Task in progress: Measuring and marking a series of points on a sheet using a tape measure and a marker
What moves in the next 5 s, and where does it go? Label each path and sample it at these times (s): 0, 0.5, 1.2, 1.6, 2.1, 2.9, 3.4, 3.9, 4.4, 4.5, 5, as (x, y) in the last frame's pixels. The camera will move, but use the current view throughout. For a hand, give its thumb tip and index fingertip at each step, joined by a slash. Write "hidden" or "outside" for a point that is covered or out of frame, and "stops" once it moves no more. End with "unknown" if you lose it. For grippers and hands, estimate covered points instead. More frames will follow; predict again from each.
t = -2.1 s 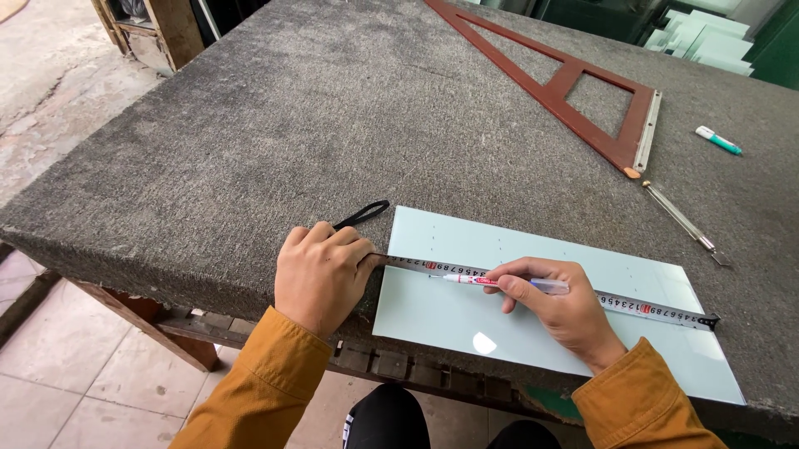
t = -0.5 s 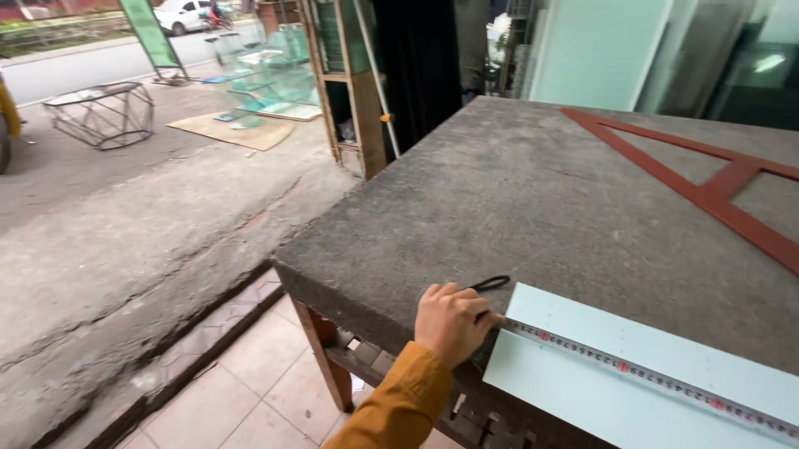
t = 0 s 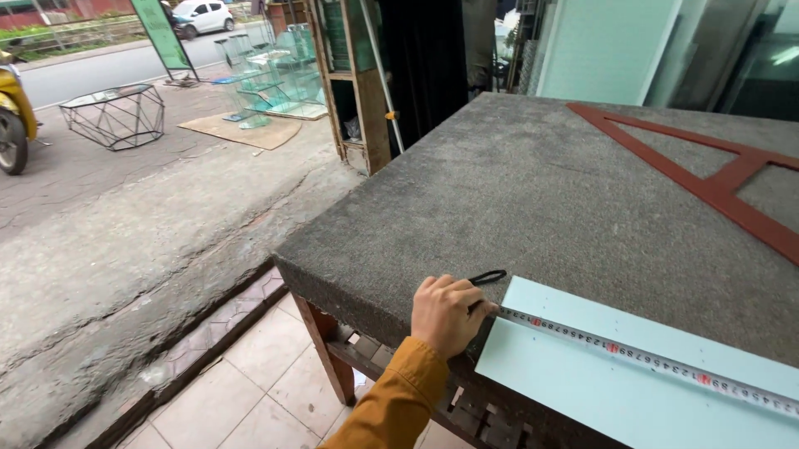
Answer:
tape measure with black wrist strap: (618, 349) (628, 351) (637, 381) (636, 381) (628, 380) (605, 382) (597, 380) (585, 380) (581, 379) (582, 379) (588, 377)
left hand: (493, 306)/(480, 306) (496, 297)/(483, 301) (502, 319)/(488, 323) (496, 320)/(484, 322) (489, 314)/(483, 318) (474, 324)/(476, 320) (477, 315)/(477, 318) (468, 314)/(465, 317) (463, 312)/(462, 317) (467, 313)/(464, 318) (468, 312)/(469, 318)

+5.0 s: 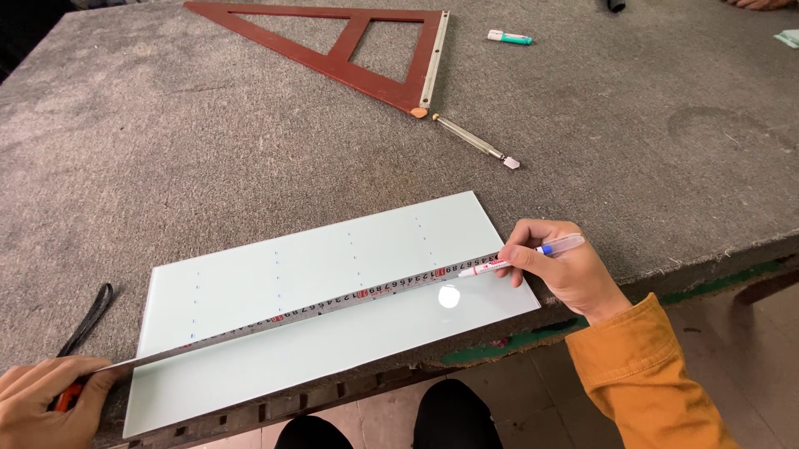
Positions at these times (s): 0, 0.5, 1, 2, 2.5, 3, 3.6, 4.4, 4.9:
white and red marker pen: (519, 257) (519, 259) (514, 259) (517, 259) (465, 270) (444, 280) stops
right hand: (502, 250)/(505, 264) (501, 251)/(505, 266) (499, 253)/(503, 268) (500, 250)/(508, 265) (461, 267)/(451, 270) (431, 274)/(428, 288) stops

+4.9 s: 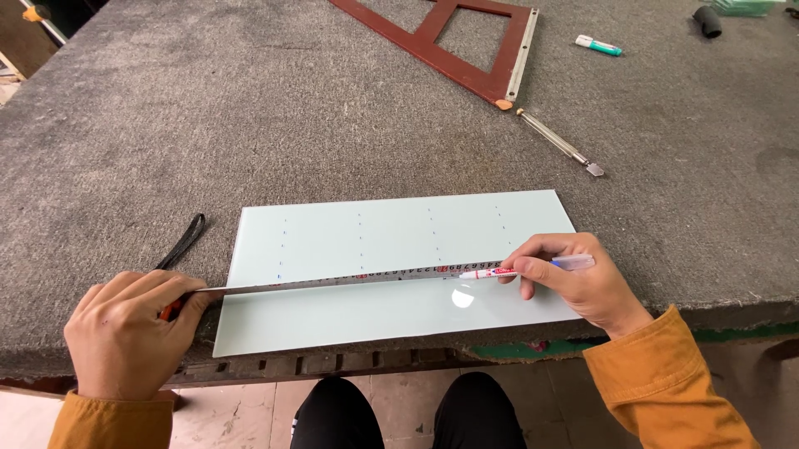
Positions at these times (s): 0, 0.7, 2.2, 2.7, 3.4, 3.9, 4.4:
tape measure with black wrist strap: (375, 276) (374, 275) (370, 274) (371, 275) (346, 276) (326, 276) (321, 275)
white and red marker pen: (522, 268) (456, 275) (442, 275) (444, 272) (364, 286) (359, 278) (357, 278)
right hand: (513, 262)/(506, 274) (448, 275)/(448, 276) (439, 268)/(436, 271) (443, 266)/(439, 271) (359, 281)/(355, 285) (356, 271)/(354, 277) (351, 274)/(349, 276)

